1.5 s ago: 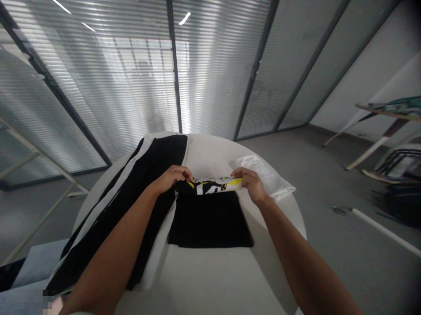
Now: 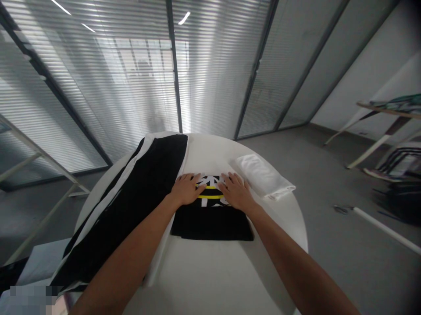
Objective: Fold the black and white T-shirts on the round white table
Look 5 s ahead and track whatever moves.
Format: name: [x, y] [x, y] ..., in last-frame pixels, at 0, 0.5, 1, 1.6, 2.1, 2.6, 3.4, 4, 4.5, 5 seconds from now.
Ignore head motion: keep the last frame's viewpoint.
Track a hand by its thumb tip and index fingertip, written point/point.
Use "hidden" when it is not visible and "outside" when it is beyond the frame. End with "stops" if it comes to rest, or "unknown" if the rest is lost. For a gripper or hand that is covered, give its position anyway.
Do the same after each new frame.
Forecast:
black T-shirt with yellow and white print: [212, 208] [213, 208] [212, 201] [208, 182] [210, 200] [212, 203] [209, 203] [209, 186] [270, 144] [268, 159]
left hand: [206, 186]/[202, 175] [195, 188]/[195, 175] [193, 181]/[193, 170] [180, 172]/[183, 167] [199, 176]/[201, 176] [212, 191]/[208, 179] [195, 189]/[194, 189] [173, 171]/[175, 166] [172, 171]/[171, 168] [172, 171]/[170, 168]
right hand: [220, 186]/[220, 178] [227, 179]/[231, 173] [229, 175]/[233, 170] [244, 171]/[241, 164] [231, 177]/[226, 174] [218, 189]/[214, 181] [225, 185]/[224, 182] [223, 173]/[223, 167] [280, 139]/[279, 142] unknown

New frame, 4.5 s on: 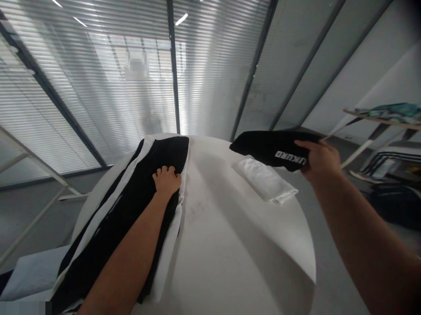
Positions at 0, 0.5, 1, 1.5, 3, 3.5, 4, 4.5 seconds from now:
black T-shirt with yellow and white print: [276, 149] [276, 163] [276, 177] stops
black Nike T-shirt: [136, 199] [136, 199] [136, 199] [136, 199] [163, 224] [184, 218] [193, 223] [202, 243]
left hand: [176, 175]/[174, 171] [176, 174]/[173, 171] [176, 174]/[174, 171] [175, 175]/[174, 172] [226, 207]/[222, 183] [219, 231]/[223, 216] [187, 233]/[189, 232] [187, 233]/[189, 235]

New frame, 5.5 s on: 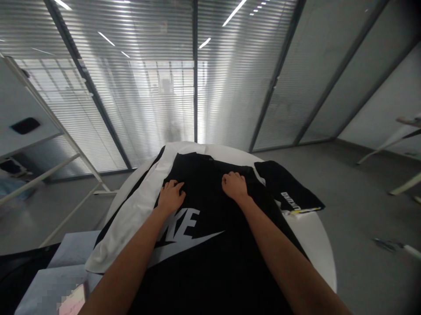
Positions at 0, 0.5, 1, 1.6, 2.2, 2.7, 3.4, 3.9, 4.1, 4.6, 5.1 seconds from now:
black Nike T-shirt: [207, 232] [207, 227] [209, 227] [207, 225] [205, 225] [202, 222] [204, 222] stops
left hand: [182, 191]/[183, 182] [173, 176]/[172, 171] [161, 177]/[156, 175] [164, 176]/[152, 168] [166, 175]/[163, 173] unknown
right hand: [226, 180]/[225, 180] [232, 180]/[231, 178] [253, 164]/[253, 157] [240, 169]/[234, 167] [218, 184]/[213, 182] [220, 183]/[213, 181] [221, 166]/[219, 160] [211, 174]/[209, 169] stops

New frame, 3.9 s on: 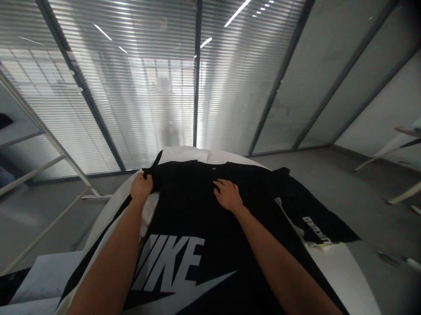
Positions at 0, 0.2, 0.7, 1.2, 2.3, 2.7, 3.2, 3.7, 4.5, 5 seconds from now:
left hand: [149, 175]/[146, 175] [149, 175]/[148, 175] [165, 163]/[168, 161] [193, 188]/[191, 178] [192, 187]/[191, 178] [192, 187]/[191, 178] [192, 187]/[190, 178] [192, 187]/[191, 178] [192, 187]/[191, 179] [195, 189]/[195, 180]
right hand: [217, 188]/[214, 182] [217, 189]/[214, 182] [216, 188]/[214, 182] [217, 188]/[214, 181] [279, 174]/[284, 175] [276, 176]/[279, 169] [270, 172]/[269, 153] [228, 185]/[232, 178] [243, 178]/[241, 174] [263, 208]/[263, 204]

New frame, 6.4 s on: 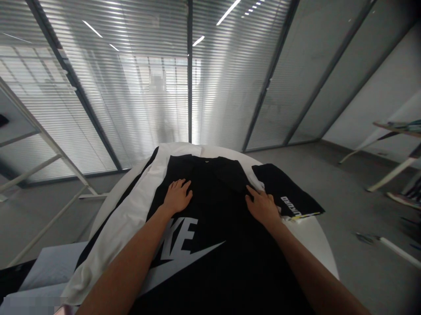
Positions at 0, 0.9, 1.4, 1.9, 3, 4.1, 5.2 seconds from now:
black Nike T-shirt: [208, 231] [207, 231] [205, 231] [185, 231] [191, 231] [216, 219] [214, 216]
left hand: [191, 191]/[190, 181] [190, 191]/[190, 181] [189, 189]/[190, 181] [162, 171]/[167, 169] [169, 179]/[171, 174] [197, 173]/[201, 167] [199, 175]/[201, 169]
right hand: [247, 196]/[247, 186] [255, 187]/[246, 181] [250, 173]/[245, 166] unknown

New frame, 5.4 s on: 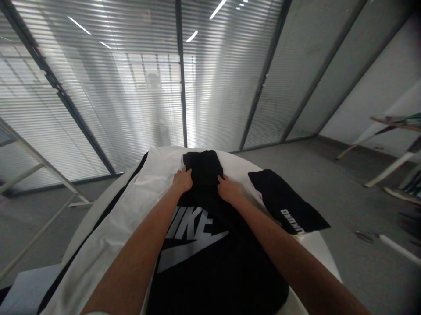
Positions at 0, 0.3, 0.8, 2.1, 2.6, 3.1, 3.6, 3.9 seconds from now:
black Nike T-shirt: [206, 220] [209, 224] [209, 246] [204, 259] [202, 263] [200, 265] stops
left hand: [190, 178]/[192, 170] [195, 200]/[202, 193] [179, 245]/[186, 229] [174, 267]/[186, 257] [161, 263]/[168, 257] [155, 306]/[150, 285] outside/[164, 293] outside/[163, 298]
right hand: [220, 185]/[219, 177] [226, 199]/[224, 192] [230, 248]/[229, 227] [227, 302]/[223, 276] outside outside outside outside

